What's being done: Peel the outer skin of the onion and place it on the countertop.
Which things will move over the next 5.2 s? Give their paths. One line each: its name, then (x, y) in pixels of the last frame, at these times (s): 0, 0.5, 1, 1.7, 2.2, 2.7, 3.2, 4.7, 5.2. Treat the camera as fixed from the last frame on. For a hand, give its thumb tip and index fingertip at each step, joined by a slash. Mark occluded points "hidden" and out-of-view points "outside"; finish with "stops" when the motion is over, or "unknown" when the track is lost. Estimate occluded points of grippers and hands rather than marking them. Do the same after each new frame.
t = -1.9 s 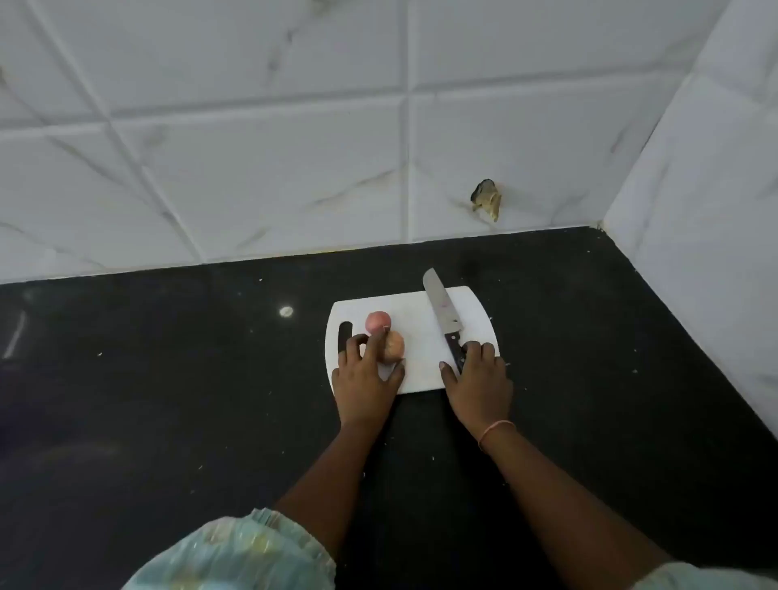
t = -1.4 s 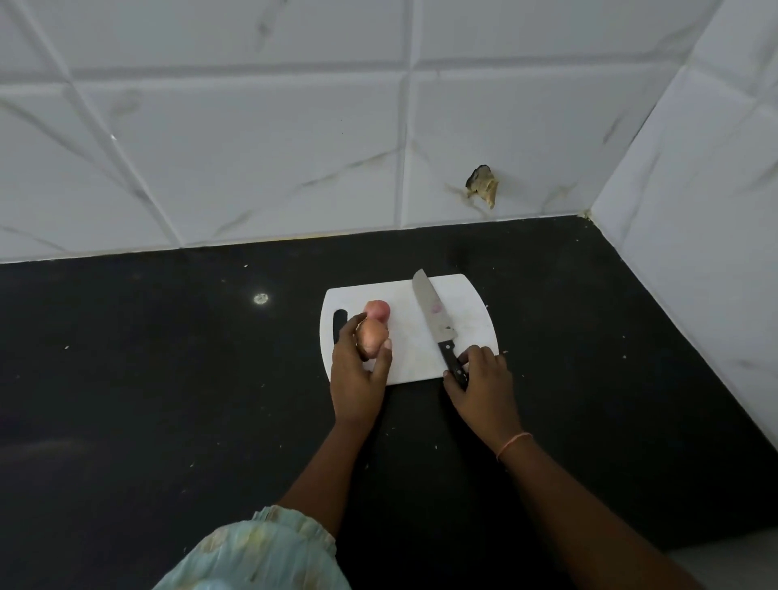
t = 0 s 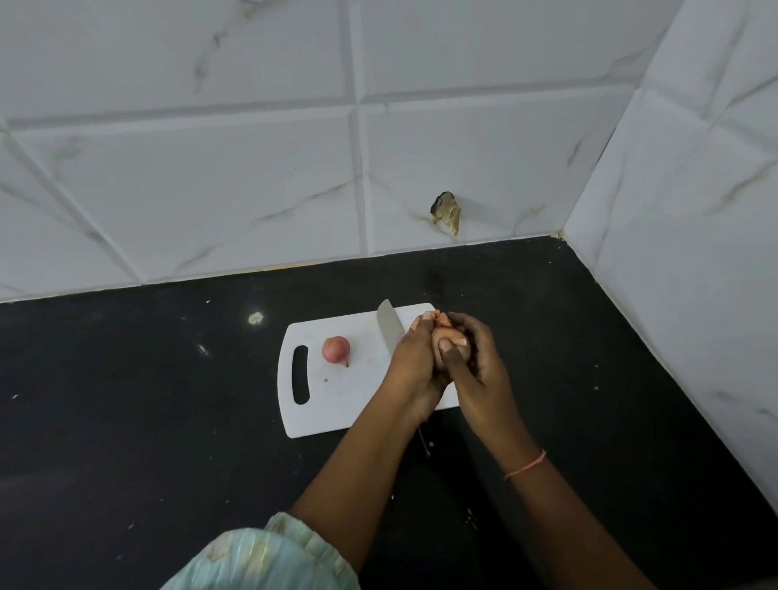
larger onion: (449, 344) (474, 359) (479, 361) (467, 332) (495, 338) (518, 346) (546, 357) (543, 347) (585, 353)
large piece of brown onion skin: hidden (477, 327) (491, 338) (524, 342) stops
left hand: (431, 317)/(445, 323) (465, 313)/(491, 331) (481, 332)/(495, 347) (440, 308)/(472, 326) (490, 323)/(484, 314) (502, 329)/(497, 340) (498, 327)/(511, 341) (516, 339)/(516, 363) (510, 347)/(500, 339)
right hand: (441, 339)/(448, 312) (465, 350)/(508, 320) (510, 344)/(503, 334) (457, 335)/(461, 312) (508, 323)/(491, 310) (525, 332)/(514, 318) (560, 344)/(546, 332) (530, 351)/(539, 324) (572, 356)/(578, 333)

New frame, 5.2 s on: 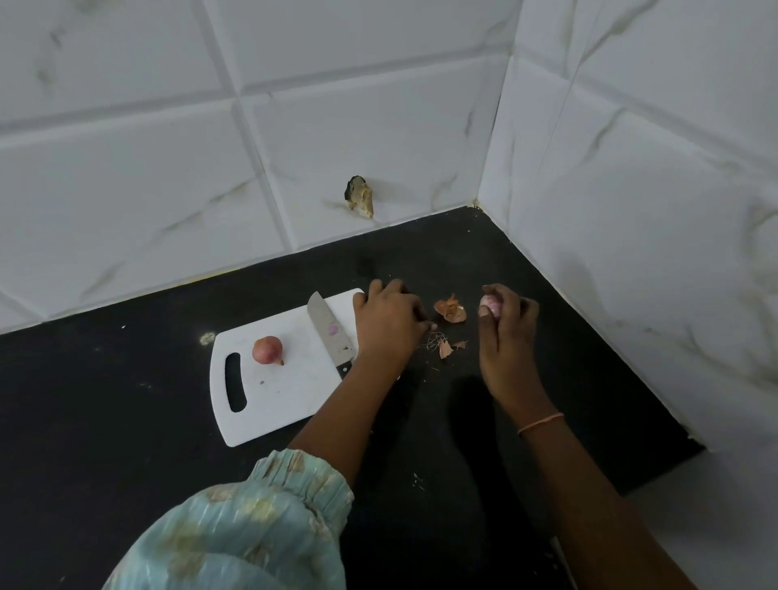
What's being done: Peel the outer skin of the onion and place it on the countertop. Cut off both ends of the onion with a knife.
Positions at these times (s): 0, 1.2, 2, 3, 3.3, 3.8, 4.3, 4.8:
larger onion: (492, 307) (290, 354) (340, 350) (330, 345) stops
black-handled kitchen knife: (342, 355) (341, 352) (372, 357) (357, 345) (368, 336) (355, 324) (348, 323) (368, 308)
left hand: (431, 315)/(423, 309) (271, 334)/(307, 335) (360, 366)/(339, 331) (339, 349)/(327, 328) (340, 350)/(328, 329) (343, 354)/(330, 332) (338, 351)/(328, 328) (338, 358)/(328, 333)
right hand: (481, 311)/(485, 290) (335, 386)/(341, 357) (369, 374)/(373, 376) (354, 358)/(363, 358) (358, 350)/(368, 349) (352, 343)/(355, 349) (349, 342)/(354, 344) (370, 330)/(370, 328)

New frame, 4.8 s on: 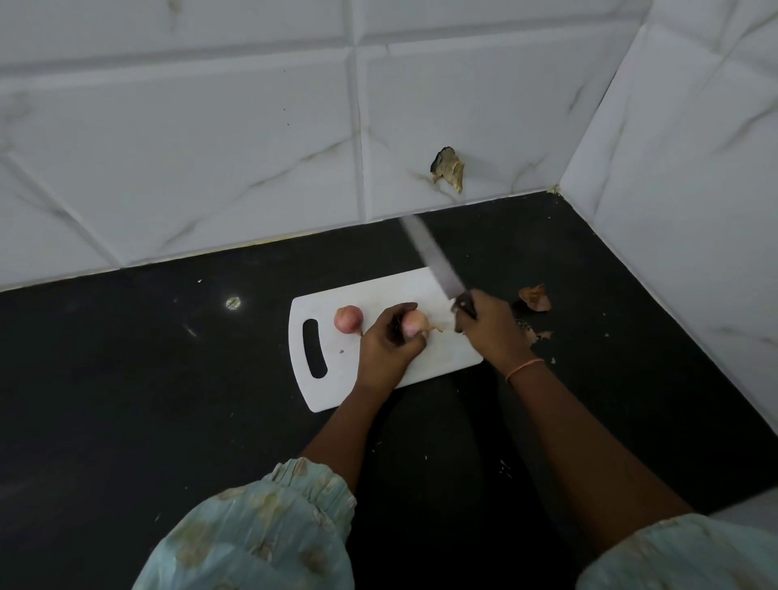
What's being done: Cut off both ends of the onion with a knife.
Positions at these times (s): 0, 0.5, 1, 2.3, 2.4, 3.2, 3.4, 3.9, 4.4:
black-handled kitchen knife: (455, 288) (486, 341) (452, 340) (452, 337) (444, 328) (454, 349) (502, 322) (461, 325) (464, 328)
right hand: (457, 310)/(456, 309) (488, 347)/(493, 361) (453, 344)/(459, 358) (451, 346)/(461, 361) (443, 337)/(454, 350) (454, 352)/(465, 363) (496, 332)/(507, 343) (465, 352)/(473, 326) (430, 326)/(431, 324)

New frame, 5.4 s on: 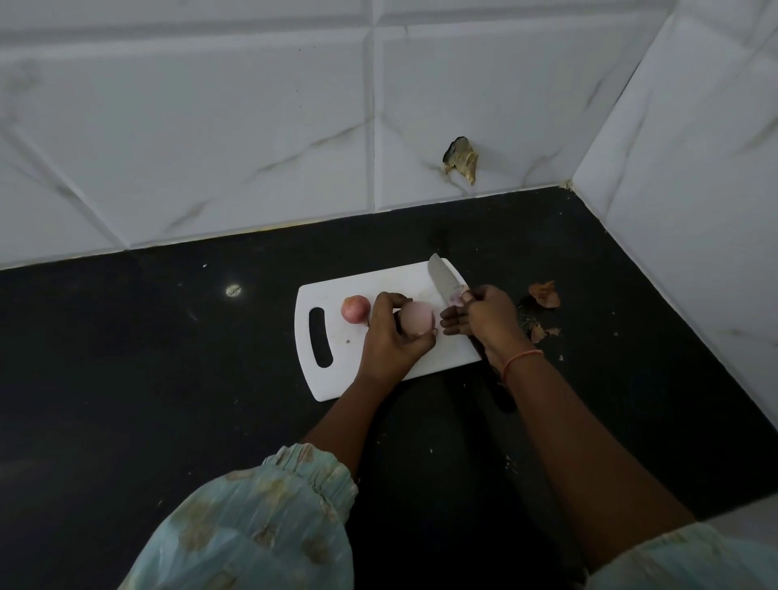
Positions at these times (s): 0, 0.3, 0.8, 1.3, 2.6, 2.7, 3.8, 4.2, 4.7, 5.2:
black-handled kitchen knife: (455, 293) (455, 293) (455, 293) (455, 293) (455, 293) (479, 324) (454, 319) (452, 325) (445, 330) (448, 337)
left hand: (435, 332)/(410, 304) (432, 318)/(417, 295) (431, 314)/(419, 294) (431, 314)/(421, 295) (424, 319)/(413, 291) (423, 319)/(413, 293) (421, 318)/(413, 291) (424, 318)/(415, 291) (425, 320)/(414, 290) (435, 330)/(408, 300)
right hand: (460, 297)/(455, 298) (525, 297)/(520, 290) (452, 291)/(466, 289) (526, 285)/(525, 279) (499, 310)/(513, 301) (476, 341)/(499, 317) (455, 324)/(462, 340) (450, 335)/(460, 347) (443, 340)/(453, 352) (447, 348)/(460, 357)

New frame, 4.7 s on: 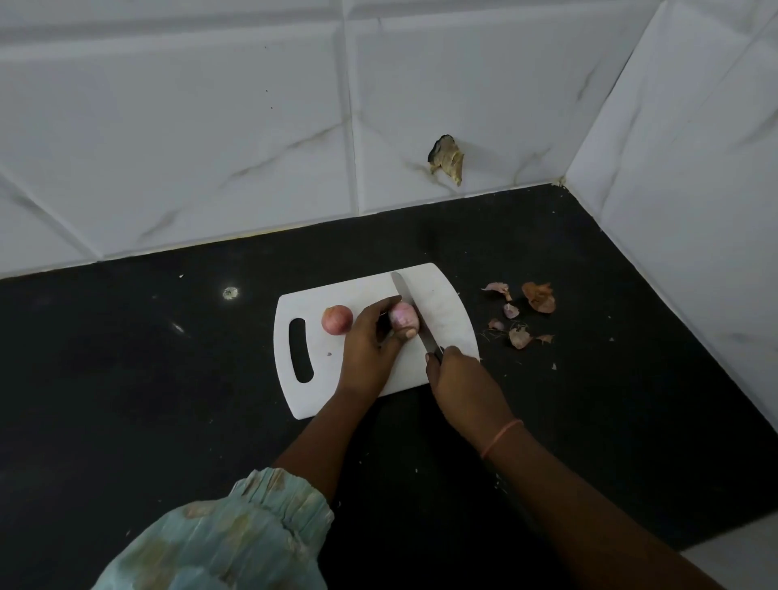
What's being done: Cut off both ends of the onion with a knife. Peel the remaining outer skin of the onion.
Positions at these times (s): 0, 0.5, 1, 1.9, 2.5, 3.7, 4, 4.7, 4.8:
black-handled kitchen knife: (429, 342) (432, 349) (449, 353) (520, 324) (427, 338) (402, 299) stops
round onion end slice: hidden (426, 316) (441, 321) (489, 304) stops
left hand: (411, 330)/(398, 299) (421, 341)/(393, 309) (419, 345)/(405, 307) (393, 312)/(393, 297) (379, 322)/(399, 310) (376, 309)/(390, 311) (388, 321)/(399, 300) (379, 309)/(384, 308) (382, 310)/(388, 316)
right hand: (429, 352)/(440, 363) (433, 360)/(448, 369) (450, 362)/(464, 371) (516, 335)/(524, 349) (429, 347)/(434, 332) (420, 330)/(419, 328) (466, 318)/(466, 303) (408, 322)/(410, 307) (402, 325)/(405, 308)

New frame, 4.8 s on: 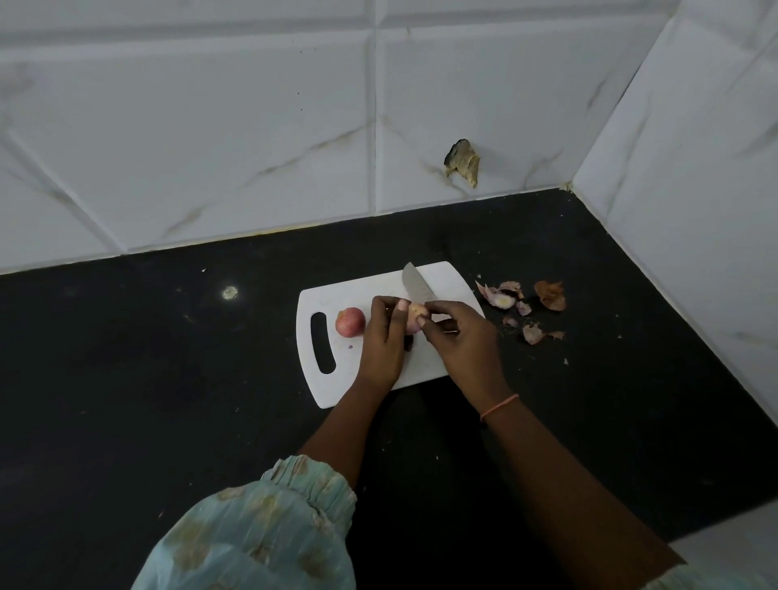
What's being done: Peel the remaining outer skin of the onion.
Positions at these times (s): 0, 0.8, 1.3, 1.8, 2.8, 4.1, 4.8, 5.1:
larger onion: (415, 317) (412, 322) (415, 321) (416, 310) (432, 277) (433, 279) (425, 281) (424, 282)
left hand: (403, 304)/(408, 310) (395, 300)/(410, 313) (402, 297)/(411, 312) (401, 299)/(432, 307) (422, 276)/(417, 267) (427, 277)/(415, 263) (412, 269)/(433, 276) (406, 278)/(424, 260)
right hand: (424, 318)/(426, 302) (425, 321)/(428, 309) (433, 319)/(432, 315) (440, 302)/(436, 299) (455, 266)/(452, 257) (455, 275)/(458, 272) (459, 269)/(452, 274) (466, 273)/(460, 276)

